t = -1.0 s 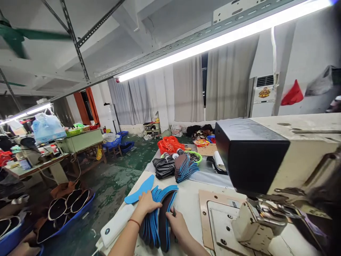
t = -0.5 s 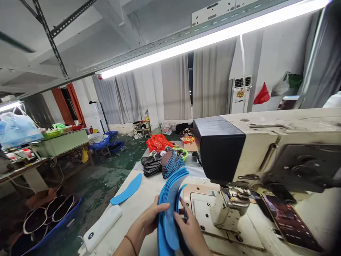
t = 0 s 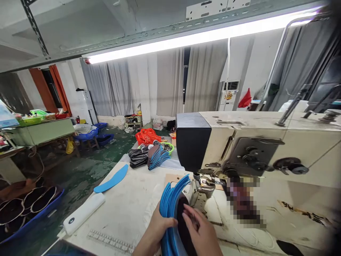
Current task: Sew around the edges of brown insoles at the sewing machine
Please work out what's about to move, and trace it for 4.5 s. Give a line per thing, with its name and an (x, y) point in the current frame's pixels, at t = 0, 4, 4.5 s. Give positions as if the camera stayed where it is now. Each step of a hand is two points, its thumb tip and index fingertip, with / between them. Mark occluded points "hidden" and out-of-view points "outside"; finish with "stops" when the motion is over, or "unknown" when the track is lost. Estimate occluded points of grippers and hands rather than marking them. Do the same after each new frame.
stack of brown and blue insoles: (175, 217) (162, 197) (162, 197)
brown insole with blue underside: (113, 181) (113, 180) (176, 209)
left hand: (174, 222)/(173, 201) (124, 175)/(120, 172) (162, 200)/(160, 204)

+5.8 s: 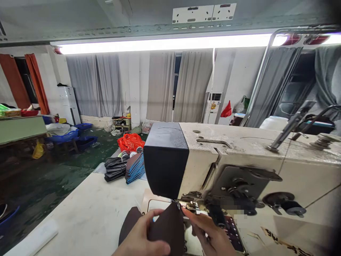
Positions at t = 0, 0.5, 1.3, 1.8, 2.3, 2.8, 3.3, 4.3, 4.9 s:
brown insole with blue underside: (168, 233) (166, 234) (173, 223) (173, 214) (164, 204) (162, 208) (172, 244) (167, 231) (172, 213)
left hand: (167, 244)/(165, 213) (169, 254)/(168, 221) (181, 231)/(173, 213) (175, 228)/(173, 207) (176, 207)/(170, 202) (170, 207)/(166, 208) (177, 242)/(172, 223) (174, 231)/(167, 202) (174, 206)/(167, 195)
right hand: (195, 226)/(182, 209) (196, 222)/(183, 210) (195, 223)/(184, 211) (194, 221)/(183, 209) stops

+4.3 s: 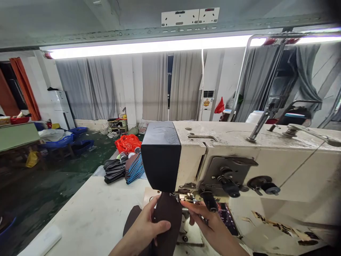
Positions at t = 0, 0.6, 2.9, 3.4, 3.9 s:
brown insole with blue underside: (167, 222) (171, 206) (126, 203) stops
brown insole with blue underside: hidden hidden hidden (165, 241) (171, 232)
left hand: (174, 222)/(167, 196) (173, 200)/(167, 190) (140, 205)/(140, 202) (162, 217)/(160, 207) (177, 216)/(176, 206)

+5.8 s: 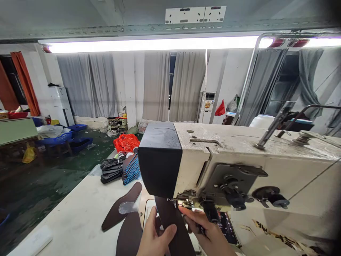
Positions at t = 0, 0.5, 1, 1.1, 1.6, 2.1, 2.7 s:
brown insole with blue underside: (172, 222) (170, 214) (155, 203) (147, 205) (145, 218) (172, 235) (164, 228)
left hand: (178, 222)/(167, 206) (172, 224)/(170, 202) (173, 206)/(164, 200) (175, 207)/(166, 206) (159, 212)/(159, 206) (180, 236)/(173, 216) (170, 233)/(168, 205)

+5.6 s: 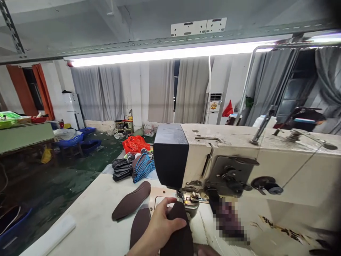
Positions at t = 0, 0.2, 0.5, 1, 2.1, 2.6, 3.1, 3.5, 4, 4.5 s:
brown insole with blue underside: (178, 233) (178, 227) (176, 227) (174, 225) (182, 215) (180, 206) (173, 197) (158, 208) (170, 223) (178, 222)
left hand: (186, 222)/(178, 202) (186, 216)/(179, 201) (185, 212)/(180, 198) (177, 232)/(170, 210) (185, 207)/(175, 196) (181, 211)/(175, 196) (180, 197)/(173, 191) (180, 209)/(176, 216) (182, 219)/(181, 208) (185, 227)/(179, 211)

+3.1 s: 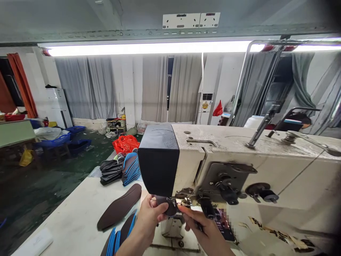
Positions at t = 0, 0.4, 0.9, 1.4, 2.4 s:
brown insole with blue underside: (163, 203) (147, 216) (159, 234) (169, 231) (169, 215)
left hand: (171, 203)/(163, 196) (170, 217)/(166, 225) (172, 231)/(171, 216) (175, 240)/(170, 219) (171, 212)/(166, 199)

